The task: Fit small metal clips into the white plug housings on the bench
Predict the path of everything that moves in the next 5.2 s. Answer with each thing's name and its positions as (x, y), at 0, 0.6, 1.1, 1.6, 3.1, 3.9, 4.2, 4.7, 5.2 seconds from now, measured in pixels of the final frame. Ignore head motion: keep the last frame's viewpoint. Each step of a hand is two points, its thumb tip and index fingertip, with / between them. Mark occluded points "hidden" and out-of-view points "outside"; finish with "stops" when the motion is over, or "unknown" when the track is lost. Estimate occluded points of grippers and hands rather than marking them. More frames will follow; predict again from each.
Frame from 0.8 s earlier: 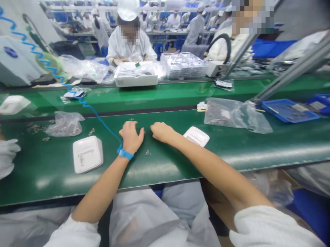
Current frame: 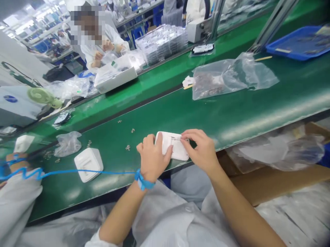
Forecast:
white plug housing: (172, 146) (166, 149) (167, 148) (169, 148) (157, 144) stops
small metal clip: (180, 138) (170, 142) (170, 141) (171, 142) hidden hidden hidden hidden hidden
left hand: (170, 145)/(162, 134) (169, 149)/(160, 140) (173, 154)/(170, 144) (172, 154)/(171, 144) (87, 148)/(88, 144) (98, 141)/(100, 141) (106, 138)/(103, 136) (127, 134)/(124, 133) (131, 132)/(131, 131)
right hand: (184, 138)/(181, 140) (175, 142)/(173, 145) (176, 142)/(174, 144) (179, 146)/(173, 148) (151, 131)/(154, 126) (131, 126)/(132, 127) (135, 131)/(135, 132) (130, 126)/(130, 127) (124, 133)/(130, 128)

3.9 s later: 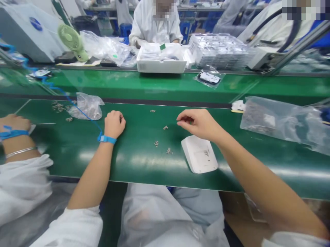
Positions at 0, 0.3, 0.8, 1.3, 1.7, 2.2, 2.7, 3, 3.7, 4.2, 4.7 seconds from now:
white plug housing: (200, 154) (200, 154) (200, 154) (200, 154) (200, 154) (200, 154) (200, 154) (200, 154) (208, 161) (204, 170) (203, 169)
small metal clip: (166, 128) (164, 128) (170, 122) (180, 129) (181, 134) (182, 140) (183, 144) (183, 143) (209, 157) (197, 156) (196, 158)
left hand: (121, 118)/(121, 119) (132, 120)/(129, 116) (162, 128)/(160, 125) (179, 131)/(178, 130) (180, 135)/(181, 135) (182, 141)/(182, 141) (185, 145)/(183, 146) (183, 143)/(181, 143) (196, 163)/(199, 155) (192, 156)/(196, 157) (193, 158)/(196, 158)
right hand: (178, 124)/(177, 124) (167, 127)/(166, 129) (171, 122)/(170, 123) (180, 130)/(182, 127) (184, 135)/(186, 132) (181, 140)/(185, 140) (182, 145)/(188, 143) (188, 145)/(185, 147) (215, 160)/(209, 161) (204, 158)/(203, 162) (202, 157)/(201, 157)

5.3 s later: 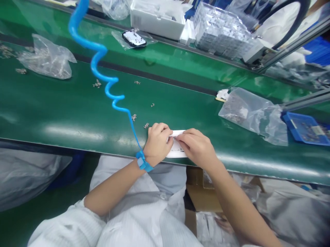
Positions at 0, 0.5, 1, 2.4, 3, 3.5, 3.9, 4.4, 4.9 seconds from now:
white plug housing: (176, 144) (180, 143) (93, 147) (80, 100) (80, 100) hidden hidden hidden hidden
small bunch of metal clips: (146, 126) (146, 126) (146, 126) (170, 110) (174, 110) (172, 108) (173, 107) (175, 111) (167, 112)
left hand: (170, 136)/(172, 137) (169, 142)/(166, 143) (80, 149)/(76, 148) (170, 111)/(167, 117) (175, 109)/(171, 115) (174, 109)/(171, 114) (173, 107)/(171, 113) (176, 112)/(172, 117) (168, 113)/(173, 107)
right hand: (181, 140)/(177, 141) (184, 139)/(185, 134) (161, 134)/(160, 132) (175, 108)/(173, 108) (179, 108)/(174, 109) (177, 104)/(172, 109) (176, 108)/(176, 109) (182, 110)/(177, 114) (172, 112)/(172, 110)

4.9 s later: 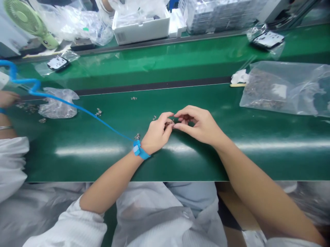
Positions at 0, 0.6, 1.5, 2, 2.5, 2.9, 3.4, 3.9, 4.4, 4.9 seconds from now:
small bunch of metal clips: (171, 124) (176, 123) (176, 121) (174, 120) (174, 118) (188, 110) (185, 112) stops
small bunch of metal clips: (137, 137) (137, 137) (137, 137) (137, 137) (137, 137) (140, 137) (144, 137) (157, 127) (163, 126) (164, 127)
left hand: (172, 124)/(177, 117) (175, 126)/(178, 122) (177, 118)/(171, 124) (174, 122)/(172, 126) (169, 122)/(167, 122) (142, 129)/(147, 125) (146, 139)/(145, 137) (161, 127)/(158, 128) (162, 127)/(163, 126) (162, 128)/(164, 127)
right hand: (176, 125)/(175, 121) (180, 125)/(182, 126) (179, 124)/(181, 124) (180, 122)/(176, 125) (180, 118)/(178, 121) (190, 110)/(191, 110) (160, 120)/(157, 117) (160, 127)/(161, 129) (164, 123)/(168, 126) (165, 125)/(168, 128)

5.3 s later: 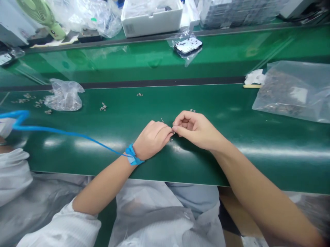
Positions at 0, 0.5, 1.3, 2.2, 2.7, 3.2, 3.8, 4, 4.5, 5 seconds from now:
small bunch of metal clips: (172, 130) (170, 125) (167, 129) (171, 131) (169, 138) stops
small metal clip: (140, 95) (140, 95) (140, 95) (140, 95) (140, 95) (140, 95) (137, 95) (144, 97) (162, 107) (157, 108)
left hand: (171, 134)/(171, 135) (170, 126)/(167, 128) (170, 125)/(164, 129) (171, 127)/(166, 131) (163, 126)/(166, 125) (140, 114)/(145, 112) (136, 95)/(138, 98) (142, 96)/(144, 100) (160, 107)/(160, 112) (151, 106)/(154, 104)
right hand: (172, 127)/(176, 129) (175, 125)/(171, 127) (175, 139)/(169, 143) (175, 129)/(178, 136) (182, 122)/(184, 125) (188, 117)/(188, 117) (140, 95)/(139, 97) (148, 97)/(147, 97) (165, 110)/(166, 101) (165, 109)/(159, 105)

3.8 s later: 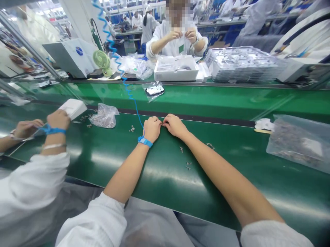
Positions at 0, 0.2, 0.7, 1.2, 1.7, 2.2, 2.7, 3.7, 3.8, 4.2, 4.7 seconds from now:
tangled bunch of metal clips: (132, 129) (132, 129) (132, 129) (132, 129) (132, 130) (175, 142) (175, 143) (177, 148) (176, 148) stops
small metal clip: (162, 123) (170, 127) (186, 138) (180, 137) (180, 134) stops
left hand: (161, 124)/(162, 126) (168, 126)/(168, 129) (183, 138)/(182, 142) (174, 135)/(176, 134) (132, 131)/(133, 130) (173, 140)/(170, 139) (172, 139)/(172, 145) (177, 148)/(174, 147) (176, 149)/(176, 147) (174, 150)/(174, 152) (174, 151)/(177, 152)
right hand: (164, 124)/(163, 125) (172, 127)/(171, 127) (187, 140)/(189, 134) (186, 139)/(182, 135) (185, 142)/(182, 141) (182, 146)/(182, 138) (181, 146)/(179, 146) (181, 146)/(179, 147) (181, 147)/(180, 147) (179, 148)/(178, 148) (180, 149)/(179, 153)

